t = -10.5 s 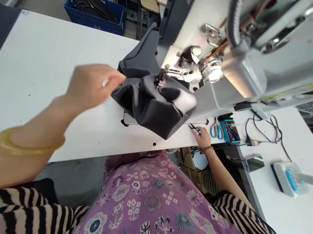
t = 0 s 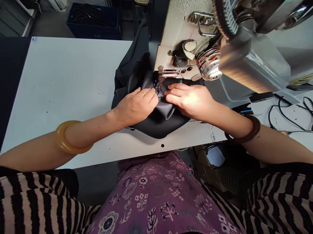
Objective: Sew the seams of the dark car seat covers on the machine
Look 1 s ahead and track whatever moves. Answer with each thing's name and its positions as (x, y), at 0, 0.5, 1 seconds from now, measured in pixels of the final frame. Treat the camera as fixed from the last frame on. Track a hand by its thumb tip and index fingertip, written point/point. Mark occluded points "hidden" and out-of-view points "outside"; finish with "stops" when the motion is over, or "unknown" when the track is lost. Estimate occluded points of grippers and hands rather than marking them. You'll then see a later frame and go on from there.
dark car seat cover: (152, 98) (149, 106) (128, 85)
left hand: (150, 102)/(155, 99) (142, 97)/(152, 90) (148, 105)/(154, 95)
right hand: (173, 98)/(168, 100) (198, 96)/(196, 94) (184, 100)/(183, 104)

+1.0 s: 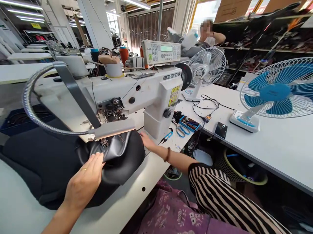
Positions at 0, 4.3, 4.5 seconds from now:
dark car seat cover: (78, 159) (70, 154) (78, 154)
left hand: (103, 164)/(103, 154) (116, 163)/(111, 157) (110, 166)/(110, 156)
right hand: (137, 138)/(139, 142) (107, 173)/(107, 163) (118, 160)/(115, 154)

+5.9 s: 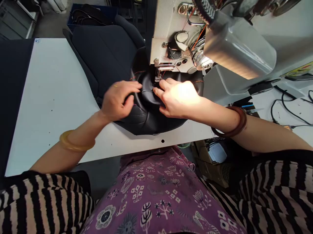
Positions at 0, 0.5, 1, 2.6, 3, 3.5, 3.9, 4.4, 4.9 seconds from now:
dark car seat cover: (130, 81) (129, 85) (111, 89) (118, 82) (118, 83) (119, 85) (118, 88) (99, 111) (104, 110)
left hand: (135, 96)/(141, 92) (121, 114)/(116, 116) (145, 95)/(150, 88) unknown
right hand: (162, 103)/(158, 92) (166, 102)/(157, 91) (165, 100)/(159, 93) (158, 104)/(156, 93) (160, 98)/(157, 91) (161, 96)/(158, 88) (162, 99)/(158, 87) (159, 98)/(159, 91) (163, 98)/(159, 95)

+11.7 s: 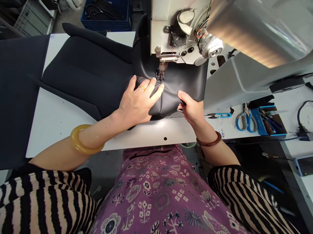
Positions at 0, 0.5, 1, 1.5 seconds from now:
left hand: (152, 108)/(162, 87) (149, 107)/(163, 87) (149, 104)/(164, 87) (149, 102)/(164, 83)
right hand: (178, 94)/(183, 99) (176, 89)/(182, 94) (177, 87)/(180, 91) (176, 84)/(180, 88)

